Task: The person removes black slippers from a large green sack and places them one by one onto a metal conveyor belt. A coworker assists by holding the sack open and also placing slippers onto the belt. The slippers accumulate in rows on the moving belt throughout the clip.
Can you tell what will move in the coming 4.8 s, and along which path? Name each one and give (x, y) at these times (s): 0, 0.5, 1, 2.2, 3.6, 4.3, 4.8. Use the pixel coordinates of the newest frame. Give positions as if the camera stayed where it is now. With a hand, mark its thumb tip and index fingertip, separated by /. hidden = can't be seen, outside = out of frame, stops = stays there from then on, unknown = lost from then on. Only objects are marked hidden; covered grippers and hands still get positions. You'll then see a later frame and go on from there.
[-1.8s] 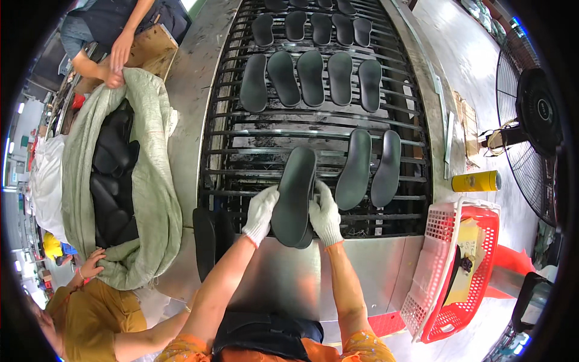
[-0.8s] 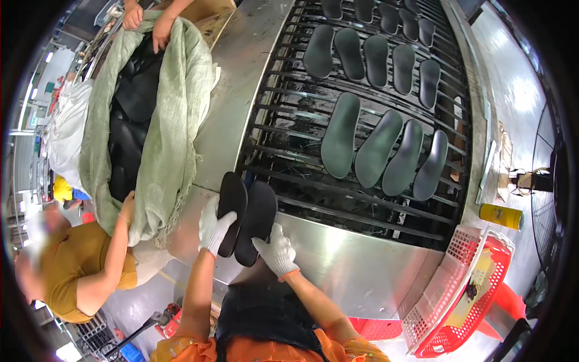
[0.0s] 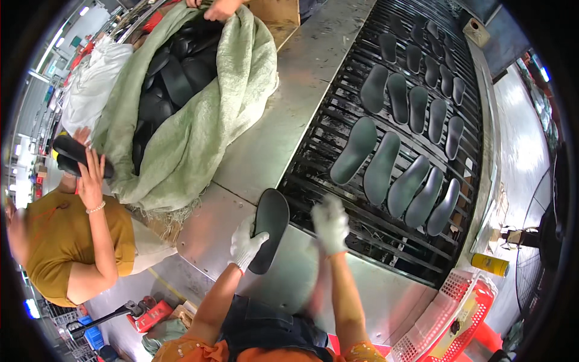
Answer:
black slipper sole: (270, 228) (283, 246) (294, 247) (276, 245) (438, 231) stops
black slipper sole: (81, 152) (81, 152) (145, 251) (251, 251) (421, 218) stops
black slipper sole: hidden hidden (167, 250) (248, 252) (331, 259) (402, 211) (413, 197)
left hand: (265, 235)/(255, 216) (268, 242)/(262, 226) (238, 232)/(234, 217) (262, 240)/(258, 230) (306, 243)/(305, 231) (289, 218)/(287, 208) (296, 252)/(297, 243)
right hand: (317, 208)/(328, 197) (289, 261)/(302, 242) (297, 265)/(310, 247) (250, 266)/(294, 247) (352, 243)/(375, 231) (380, 222)/(399, 210) (315, 234)/(316, 226)

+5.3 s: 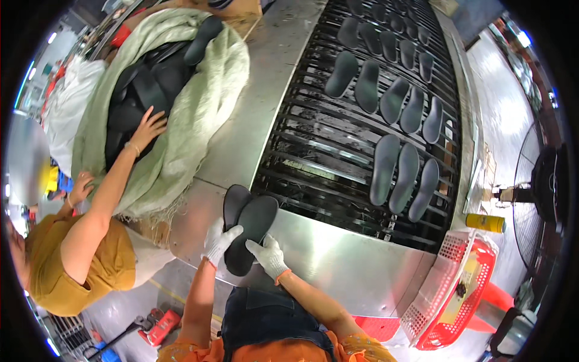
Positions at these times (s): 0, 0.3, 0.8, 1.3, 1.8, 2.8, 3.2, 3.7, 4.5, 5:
black slipper sole: (252, 233) (317, 192) (369, 150) (376, 98) stops
black slipper sole: (235, 213) (274, 197) (337, 140) (346, 85) stops
black slipper sole: hidden hidden hidden hidden (139, 179) (229, 227) (249, 230) (392, 221) (428, 210) (428, 210)
black slipper sole: hidden hidden hidden hidden (227, 222) (213, 214) (252, 238) (379, 225) (407, 203) (409, 189)
black slipper sole: hidden hidden hidden hidden hidden hidden hidden hidden (215, 215) (233, 222)
left hand: (238, 228)/(230, 221) (267, 196)/(266, 193) (325, 146)/(314, 130) (296, 187)/(295, 176) (282, 228)/(281, 219) (216, 222)/(203, 209) (237, 232)/(242, 224) (279, 232)/(280, 223) (281, 240)/(281, 232) (240, 229)/(232, 216)
right hand: (250, 245)/(254, 239) (311, 199)/(313, 198) (359, 165)/(371, 159) (317, 228)/(322, 218) (320, 221)/(322, 214) (239, 232)/(263, 214) (241, 255)/(276, 221) (366, 228)/(395, 210) (382, 206)/(401, 205) (287, 244)/(289, 244)

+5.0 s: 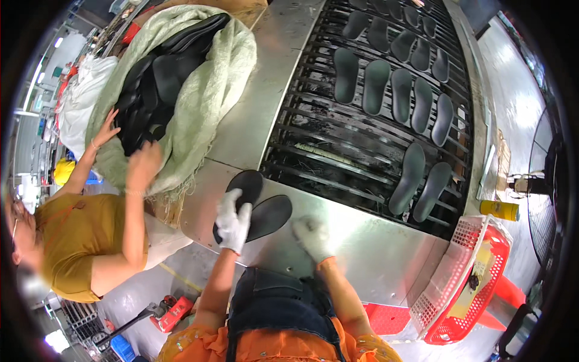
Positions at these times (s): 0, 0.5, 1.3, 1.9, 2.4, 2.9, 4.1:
black slipper sole: (265, 218) (293, 203) (384, 138) stops
black slipper sole: (240, 201) (250, 212) (326, 167) (352, 130) (343, 114) stops
left hand: (247, 207)/(240, 195) (246, 210)/(242, 205) (302, 175)/(304, 168) (283, 199)/(283, 193) (284, 208)/(284, 202) (274, 215)/(274, 208) (214, 140)/(210, 141)
right hand: (295, 224)/(298, 225) (294, 200)/(301, 197) (320, 182)/(334, 165) (333, 179)/(344, 162) (313, 203)/(315, 196) (317, 201)/(319, 193) (322, 203)/(324, 194)

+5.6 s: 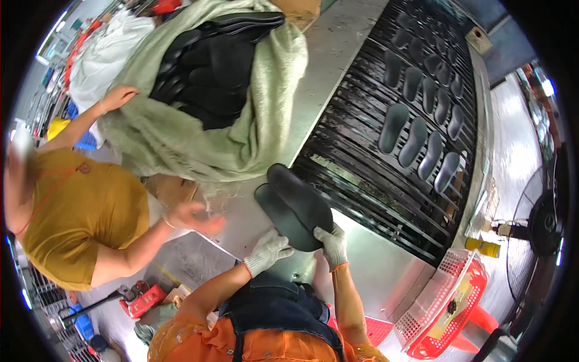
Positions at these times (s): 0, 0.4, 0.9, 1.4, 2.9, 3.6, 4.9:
black slipper sole: (301, 197) (367, 149) (378, 104) (378, 104) (378, 97) (386, 71) (386, 71)
black slipper sole: (283, 218) (306, 211) (314, 203) (374, 208) (439, 172) stops
black slipper sole: hidden hidden hidden hidden (253, 203) (253, 203) (422, 170)
left hand: (285, 237)/(287, 227) (282, 233)/(281, 222) (278, 236)/(276, 224) (310, 228)/(309, 217) (307, 212)/(305, 205) (291, 205)/(291, 197) (304, 213)/(301, 206)
right hand: (316, 226)/(317, 219) (357, 183)/(356, 181) (355, 131)/(353, 133) (332, 229)/(337, 220) (381, 84)/(383, 86) (329, 218)/(335, 206) (420, 183)/(428, 179)

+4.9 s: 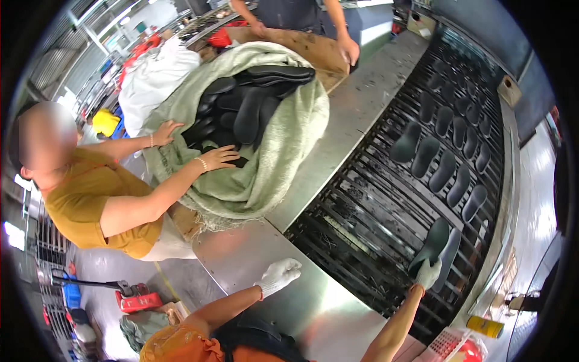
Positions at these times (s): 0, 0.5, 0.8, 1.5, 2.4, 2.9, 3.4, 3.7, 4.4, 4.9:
black slipper sole: (431, 246) (436, 232) (436, 232) (436, 232) (436, 232) (436, 232) (436, 232) (449, 210) (453, 200) (451, 196)
black slipper sole: (248, 115) (248, 115) (248, 115) (255, 120) (262, 161) (347, 201) (395, 181) (397, 180) (395, 154) (395, 154)
black slipper sole: hidden (265, 121) (265, 121) (273, 116) (270, 148) (372, 218) (424, 199) (428, 203) (434, 192) (433, 186)
black slipper sole: hidden hidden hidden (271, 125) (255, 180) (358, 209) (409, 197) (421, 166) stops
left hand: (298, 272)/(298, 266) (258, 189)/(256, 181) (249, 160)/(243, 150) (255, 138)/(255, 137) (248, 171)/(256, 165) (324, 210)/(333, 203) (375, 183)/(376, 179) (374, 184)/(377, 179) (315, 240)/(318, 234) (308, 248)/(311, 246)
right hand: (428, 259)/(437, 256) (305, 212)/(308, 196) (269, 153)/(269, 152) (270, 144)/(291, 126) (263, 171)/(270, 158) (358, 228)/(364, 216) (420, 206)/(420, 211) (437, 220)/(445, 218) (428, 205)/(441, 200) (433, 182)/(444, 179)

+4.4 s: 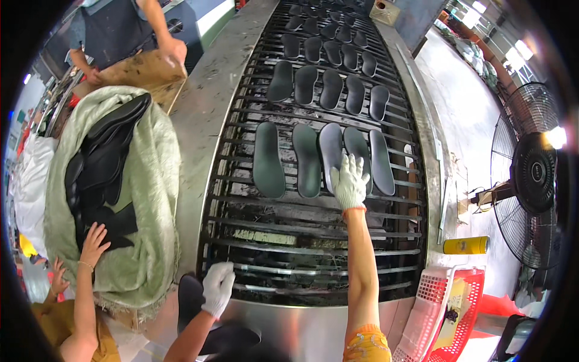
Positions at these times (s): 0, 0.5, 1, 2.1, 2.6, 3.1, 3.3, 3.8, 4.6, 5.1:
black slipper sole: (358, 156) (355, 155) (356, 133) stops
black slipper sole: (332, 156) (327, 152) (327, 135) stops
black slipper sole: (188, 303) (188, 303) (188, 303) (164, 292) (166, 299) (165, 313) (179, 312) (258, 223) (277, 200) (281, 193)
black slipper sole: hidden hidden (88, 240) (88, 240) (159, 338) (177, 343) (190, 346) (281, 239) (315, 206) (323, 196)
black slipper sole: hidden hidden hidden (229, 332) (222, 323) (215, 321) (213, 335) (304, 250) (341, 208) (352, 192)
black slipper sole: hidden hidden hidden (195, 292) (188, 301) (197, 317) (200, 337) (291, 262) (377, 216) (380, 208)
left hand: (231, 275)/(230, 267) (230, 286)/(231, 283) (237, 281)/(240, 277) (161, 313)/(146, 301) (156, 324)/(148, 315) (175, 344)/(169, 331) (195, 343)/(189, 330) (267, 263)/(267, 242) (276, 223)/(273, 220) (281, 232)/(279, 225)
right hand: (332, 171)/(346, 157) (326, 145)/(339, 134) (296, 176)/(303, 158) (207, 302)/(218, 287) (215, 332)/(219, 321) (208, 329)/(208, 317) (212, 342)/(211, 330) (306, 261)/(309, 244) (379, 217)/(387, 213) (339, 218)/(358, 199)

